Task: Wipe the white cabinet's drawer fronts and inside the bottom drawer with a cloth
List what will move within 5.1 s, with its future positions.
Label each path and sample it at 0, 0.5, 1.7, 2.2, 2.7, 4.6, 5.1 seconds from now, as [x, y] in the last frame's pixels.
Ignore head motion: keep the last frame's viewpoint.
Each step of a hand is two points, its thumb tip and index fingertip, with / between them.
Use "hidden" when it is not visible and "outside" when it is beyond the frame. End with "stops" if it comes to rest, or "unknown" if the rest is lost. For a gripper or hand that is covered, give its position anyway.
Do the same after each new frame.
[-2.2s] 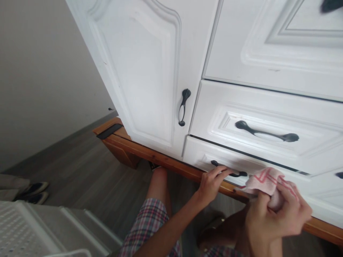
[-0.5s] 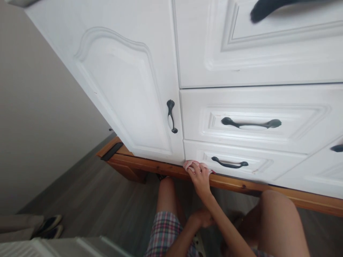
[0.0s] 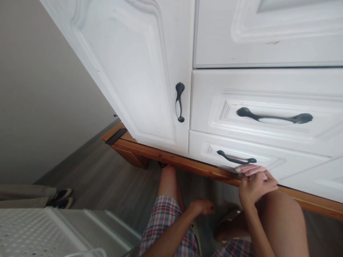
pink and red patterned cloth: [251, 171] [286, 174] [236, 167] [231, 147] [212, 160] outside [213, 155]
white drawer with black handle: [238, 156] [238, 156] [238, 156] [238, 156] [238, 156] [241, 186] [247, 210]
left hand: [215, 217]/[213, 211] [215, 215]/[213, 210] [216, 212]/[213, 207] [217, 211]/[215, 207] [215, 209]/[211, 206] [238, 205]/[245, 203] [242, 238]/[248, 236]
right hand: [245, 175]/[249, 177] [280, 175]/[297, 182] [237, 172]/[236, 168] [230, 153]/[228, 147] [202, 163]/[199, 162] outside [222, 155]/[213, 151]

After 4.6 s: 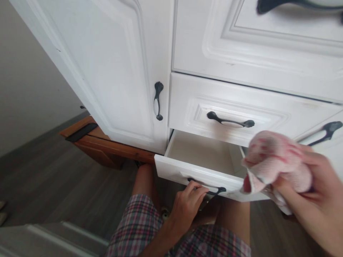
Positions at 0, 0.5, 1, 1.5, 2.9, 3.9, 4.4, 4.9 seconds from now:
pink and red patterned cloth: [274, 163] [188, 152] [179, 140] [170, 188] hidden [222, 205] [172, 183] [175, 146]
white drawer with black handle: [207, 177] [209, 196] [205, 204] [205, 211] [204, 209] [202, 208] [202, 208] [206, 213]
left hand: [204, 193]/[209, 191] [203, 219]/[208, 217] [204, 232]/[208, 229] [204, 242]/[205, 233] [201, 235]/[206, 229] [204, 236]/[208, 230] [205, 237]/[208, 230] [204, 240]/[208, 231]
right hand: [269, 173]/[270, 155] [195, 152]/[189, 149] [181, 144]/[178, 140] [176, 199]/[172, 194] unknown

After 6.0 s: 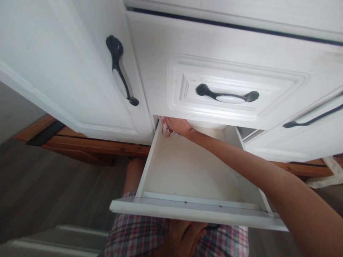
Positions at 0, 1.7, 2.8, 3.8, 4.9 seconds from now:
pink and red patterned cloth: [167, 128] hidden [161, 189] [165, 150] hidden
white drawer with black handle: [198, 206] [198, 203] [202, 206] stops
left hand: [200, 233]/[205, 222] [201, 232]/[205, 223] [204, 234]/[206, 222] [208, 230]/[207, 222] [205, 232]/[207, 224]

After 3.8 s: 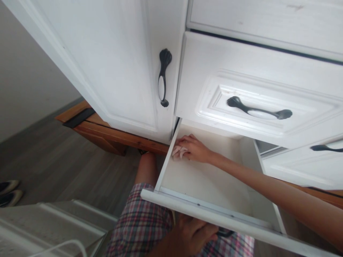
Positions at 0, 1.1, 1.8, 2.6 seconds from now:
pink and red patterned cloth: [180, 151] hidden [181, 154] [190, 181]

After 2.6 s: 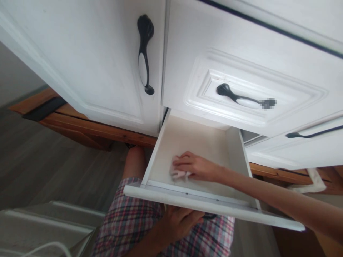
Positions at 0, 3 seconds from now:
pink and red patterned cloth: [180, 172] [269, 195]
white drawer with black handle: [199, 198] [205, 136]
left hand: [200, 220]/[205, 213] [202, 141]/[207, 140]
right hand: [185, 171]/[173, 168] [273, 202]/[271, 187]

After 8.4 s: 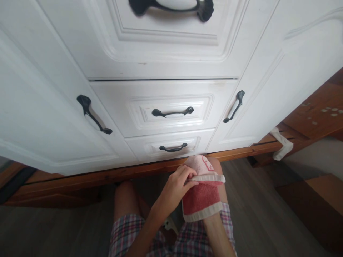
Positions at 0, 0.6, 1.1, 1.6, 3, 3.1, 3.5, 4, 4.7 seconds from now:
pink and red patterned cloth: [202, 188] [191, 182] [176, 194] [181, 181] [184, 191] [183, 191] [182, 193] [180, 199] [183, 215]
left hand: [196, 180]/[197, 177] [205, 223]/[208, 218] [175, 170]/[173, 177] [170, 175]/[169, 182] [170, 177]/[169, 178] [168, 171]/[169, 178] [170, 198]/[174, 186] [175, 211]/[180, 196] [184, 194]/[183, 204]

